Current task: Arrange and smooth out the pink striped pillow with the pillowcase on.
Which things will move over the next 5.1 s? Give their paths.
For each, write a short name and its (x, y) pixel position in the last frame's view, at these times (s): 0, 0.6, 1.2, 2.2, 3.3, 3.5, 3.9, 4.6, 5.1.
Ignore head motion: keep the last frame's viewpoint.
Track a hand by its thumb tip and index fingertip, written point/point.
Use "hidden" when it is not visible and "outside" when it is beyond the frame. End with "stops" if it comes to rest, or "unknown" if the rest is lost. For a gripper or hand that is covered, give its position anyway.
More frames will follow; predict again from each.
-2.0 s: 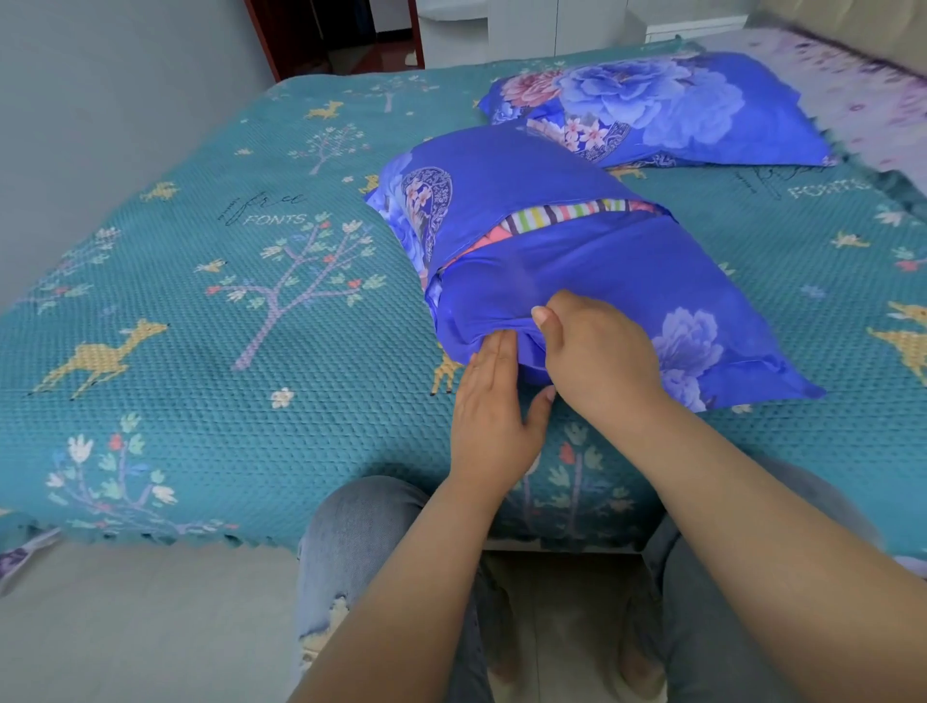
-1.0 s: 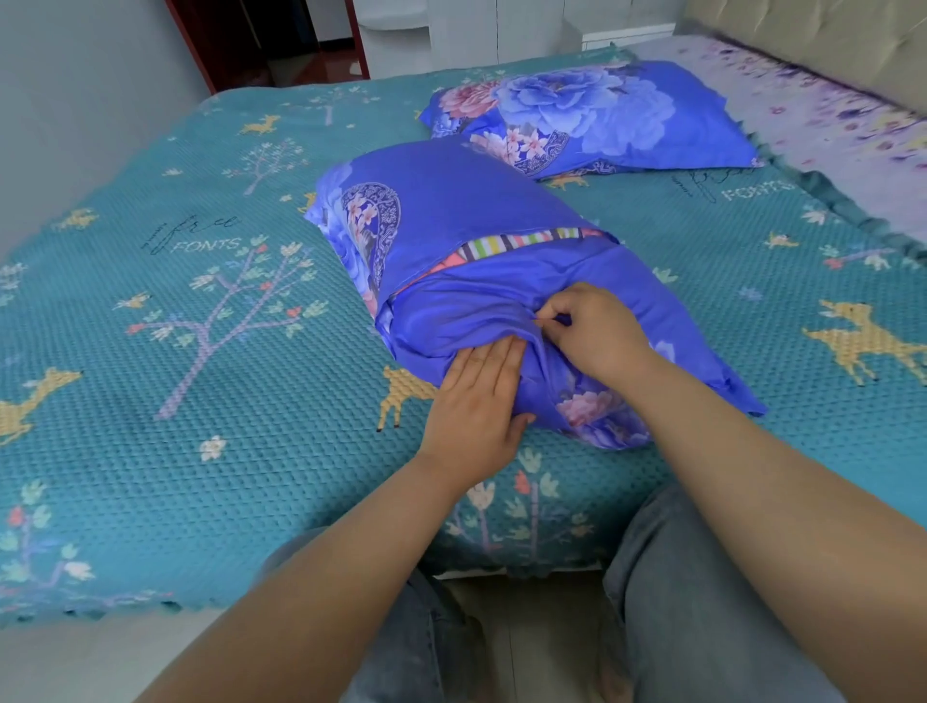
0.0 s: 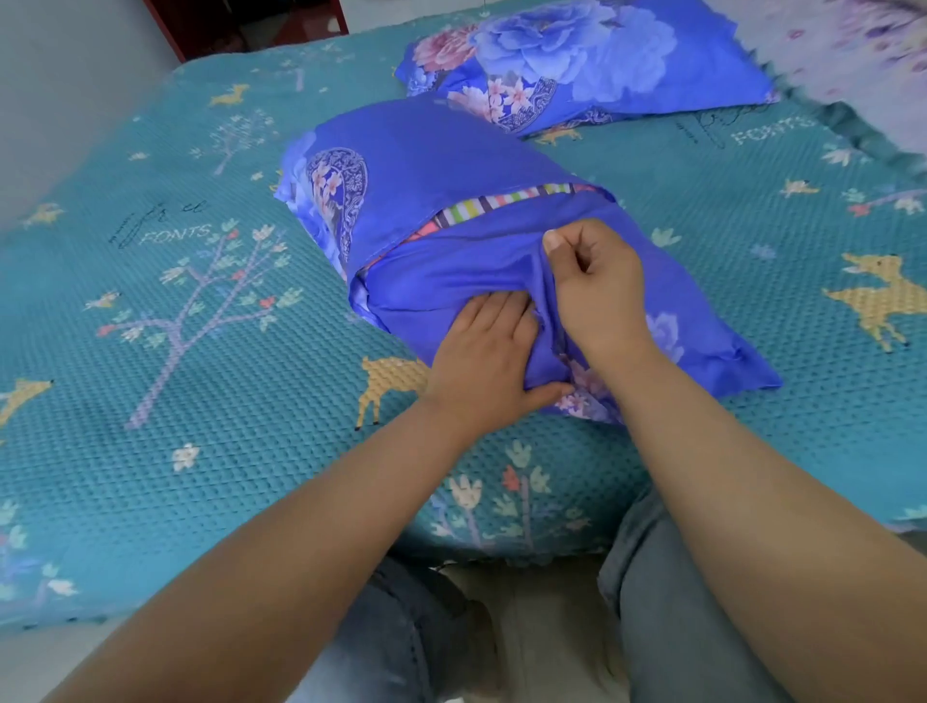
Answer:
striped pillow in blue floral pillowcase: (485, 246) (487, 258) (479, 284) (435, 296) (433, 269) (430, 275) (435, 284) (423, 259) (428, 258)
left hand: (565, 380)/(519, 320) (473, 450)/(463, 419) (422, 447)/(398, 482) (433, 447)/(401, 394) (415, 326)/(407, 328) (380, 292)/(358, 250) (410, 297)/(393, 266) (391, 230)/(376, 238) (327, 213)/(328, 205)
right hand: (550, 234)/(552, 256) (506, 319)/(506, 292) (509, 316)/(520, 272) (465, 421)/(483, 366) (438, 297)/(465, 290) (408, 331)/(437, 322) (451, 289)/(450, 233) (478, 185)/(481, 163) (485, 225)/(479, 208)

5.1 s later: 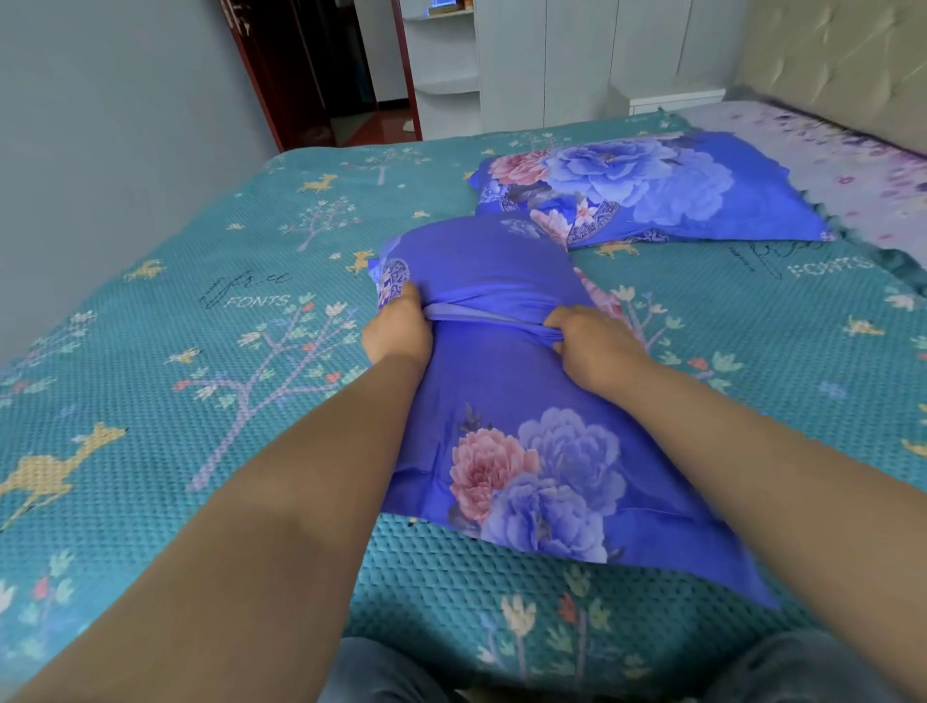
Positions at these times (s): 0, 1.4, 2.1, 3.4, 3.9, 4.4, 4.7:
striped pillow in blue floral pillowcase: (500, 362) (501, 372) (500, 380) (500, 376) (508, 386) (494, 375) (498, 404)
left hand: (412, 313)/(413, 305) (404, 341)/(407, 335) (541, 406)/(526, 350) (474, 332)/(445, 306) (394, 363)/(382, 368) (366, 413)/(368, 422) (320, 397)/(316, 417)
right hand: (559, 340)/(552, 323) (597, 318)/(592, 305) (535, 350)/(554, 312) (528, 319)/(556, 288) (613, 351)/(625, 366) (619, 308)/(626, 317) (661, 340)/(667, 337)

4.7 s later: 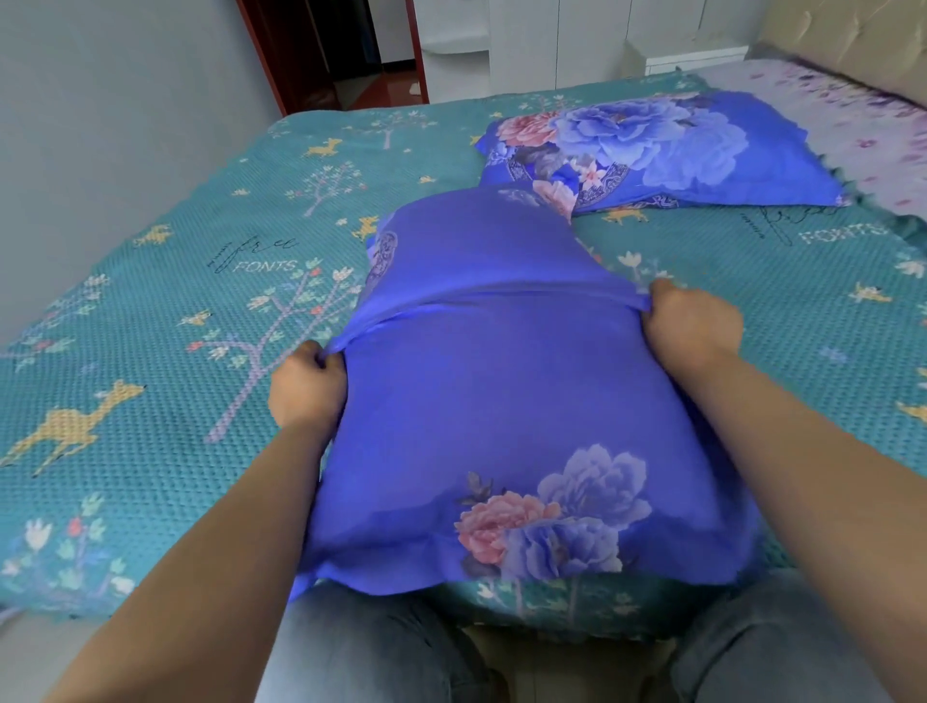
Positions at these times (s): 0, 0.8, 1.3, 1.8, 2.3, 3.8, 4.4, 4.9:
striped pillow in blue floral pillowcase: (500, 362) (497, 376) (491, 373) (494, 378) (501, 374) (492, 376) (489, 379) (501, 384)
left hand: (328, 354)/(324, 373) (389, 344)/(382, 350) (446, 319)/(429, 303) (475, 331)/(470, 313) (411, 322)/(388, 335) (405, 319)/(398, 308) (393, 326)/(394, 323) (366, 393)/(364, 389)
right hand: (661, 300)/(669, 298) (612, 323)/(599, 305) (513, 300)/(515, 283) (488, 328)/(491, 303) (513, 282)/(541, 292) (583, 298)/(577, 292) (594, 305)/(590, 279) (650, 382)/(650, 382)

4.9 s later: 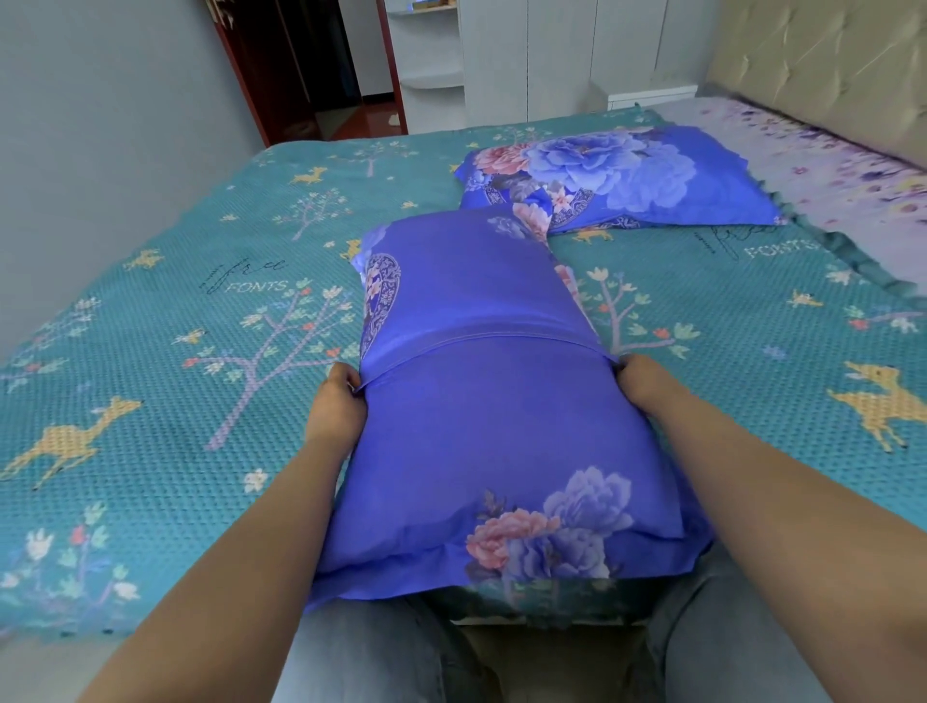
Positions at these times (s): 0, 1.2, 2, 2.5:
striped pillow in blue floral pillowcase: (485, 384) (576, 203) (540, 374) (543, 334)
left hand: (362, 396)/(360, 392) (505, 260)/(501, 220) (369, 332)/(292, 369) (374, 332)/(371, 343)
right hand: (617, 378)/(618, 380) (560, 226)/(515, 200) (605, 338)/(629, 328) (626, 354)/(611, 365)

